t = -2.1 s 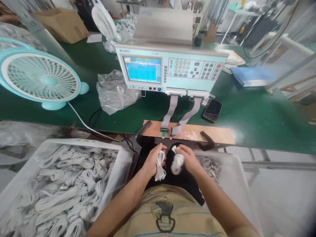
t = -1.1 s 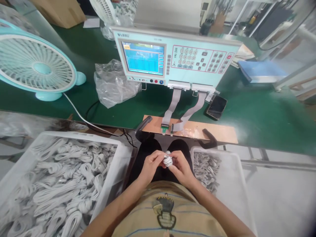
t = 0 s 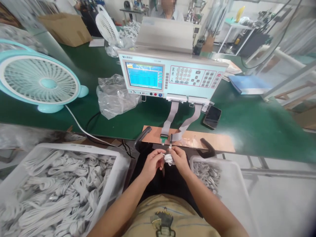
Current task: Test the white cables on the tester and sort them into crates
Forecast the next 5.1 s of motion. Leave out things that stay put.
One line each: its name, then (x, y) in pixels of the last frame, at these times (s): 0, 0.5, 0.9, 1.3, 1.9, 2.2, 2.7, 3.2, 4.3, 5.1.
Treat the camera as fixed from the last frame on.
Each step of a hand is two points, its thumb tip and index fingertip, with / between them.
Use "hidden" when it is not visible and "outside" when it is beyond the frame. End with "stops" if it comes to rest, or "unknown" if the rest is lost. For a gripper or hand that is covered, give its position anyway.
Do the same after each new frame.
coiled white cable: hidden hidden hidden hidden hidden hidden (86, 184) (159, 172) (160, 190) (169, 159)
left hand: (163, 155)/(165, 153) (163, 151)/(164, 156) (164, 149)/(165, 155) (163, 148)/(165, 154) (126, 156)/(128, 155) (81, 184)/(80, 180) (83, 166)/(86, 160) (165, 146)/(165, 153) (171, 161)/(172, 165) (164, 153)/(164, 153)
right hand: (170, 150)/(169, 153) (170, 147)/(170, 151) (170, 147)/(169, 149) (170, 147)/(168, 148) (169, 148)/(169, 147) (170, 148)/(169, 147) (170, 147)/(167, 148) (169, 148)/(168, 152) (162, 188)/(160, 188) (170, 150)/(170, 153)

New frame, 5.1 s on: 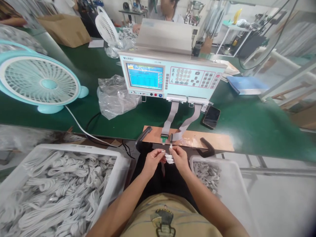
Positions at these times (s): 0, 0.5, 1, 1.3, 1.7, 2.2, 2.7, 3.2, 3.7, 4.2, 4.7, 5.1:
coiled white cable: hidden hidden hidden hidden hidden hidden (107, 178) (160, 167) (166, 176) (177, 176) (172, 175) (165, 179)
left hand: (164, 153)/(165, 152) (164, 149)/(165, 154) (164, 147)/(167, 150) (163, 146)/(167, 146) (163, 147)/(166, 152) (56, 209)/(63, 195) (103, 169)/(105, 161) (165, 145)/(165, 150) (171, 165)/(171, 160) (169, 173)/(174, 168) (166, 168)/(164, 168) (165, 165)/(162, 164)

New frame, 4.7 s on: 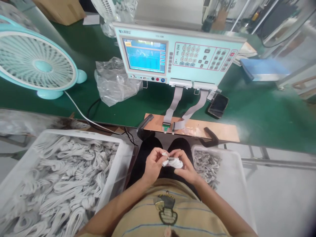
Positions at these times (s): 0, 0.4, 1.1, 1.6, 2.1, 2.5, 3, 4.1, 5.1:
coiled white cable: (173, 163) (166, 166) (172, 147) stops
left hand: (167, 156)/(165, 156) (167, 152)/(164, 152) (168, 142)/(168, 141) (165, 136)/(166, 143) (166, 135)/(167, 142) (166, 135)/(166, 142) (166, 135)/(168, 140) (161, 137)/(162, 142) unknown
right hand: (177, 171)/(175, 160) (167, 160)/(165, 157) (172, 138)/(173, 140) (173, 135)/(173, 138) (173, 136)/(173, 138) (172, 136)/(172, 138) (172, 136)/(172, 137) (172, 136)/(172, 136) (172, 135)/(170, 135)

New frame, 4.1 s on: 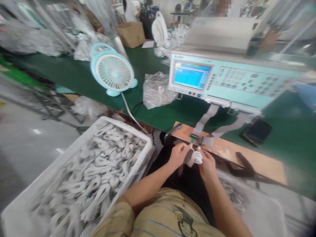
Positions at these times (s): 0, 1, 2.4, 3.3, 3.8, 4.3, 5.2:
coiled white cable: hidden hidden (189, 184) (192, 160) (195, 161) (194, 159) (193, 158)
right hand: (198, 150)/(197, 150) (198, 149)/(195, 148) (193, 184)/(189, 183) (198, 151)/(197, 155) stops

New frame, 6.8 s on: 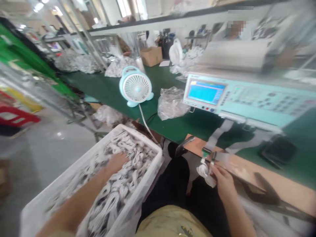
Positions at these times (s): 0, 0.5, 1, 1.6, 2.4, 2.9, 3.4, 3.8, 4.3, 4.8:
coiled white cable: hidden hidden (135, 142) (192, 174) (201, 190) (207, 185) (209, 176) (210, 178) (207, 174) (208, 174)
right hand: (211, 165)/(211, 167) (213, 164)/(210, 166) (213, 163)/(210, 165) (214, 163)/(210, 165) (223, 195)/(220, 196) (212, 182)/(208, 182) (214, 168)/(211, 169) (214, 164)/(212, 168) stops

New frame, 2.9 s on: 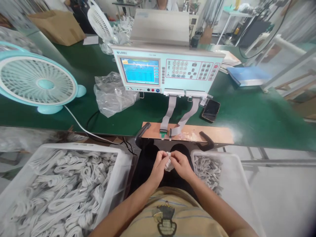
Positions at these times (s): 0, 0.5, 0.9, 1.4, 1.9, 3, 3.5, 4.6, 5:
coiled white cable: (168, 163) (169, 154) (169, 155) (166, 153) (167, 152) (166, 152) (167, 152) hidden hidden
coiled white cable: hidden hidden hidden hidden hidden hidden (162, 164) (170, 173) (165, 173)
left hand: (167, 156)/(167, 159) (167, 147)/(164, 146) (163, 148)/(163, 154) (164, 143)/(162, 151) (163, 142)/(165, 148) unknown
right hand: (171, 157)/(169, 159) (171, 145)/(169, 146) (170, 142)/(170, 145) (169, 142)/(169, 146) (169, 142)/(168, 145) (168, 142)/(167, 143) (169, 141)/(167, 142) (169, 165)/(169, 167) (168, 166)/(167, 167)

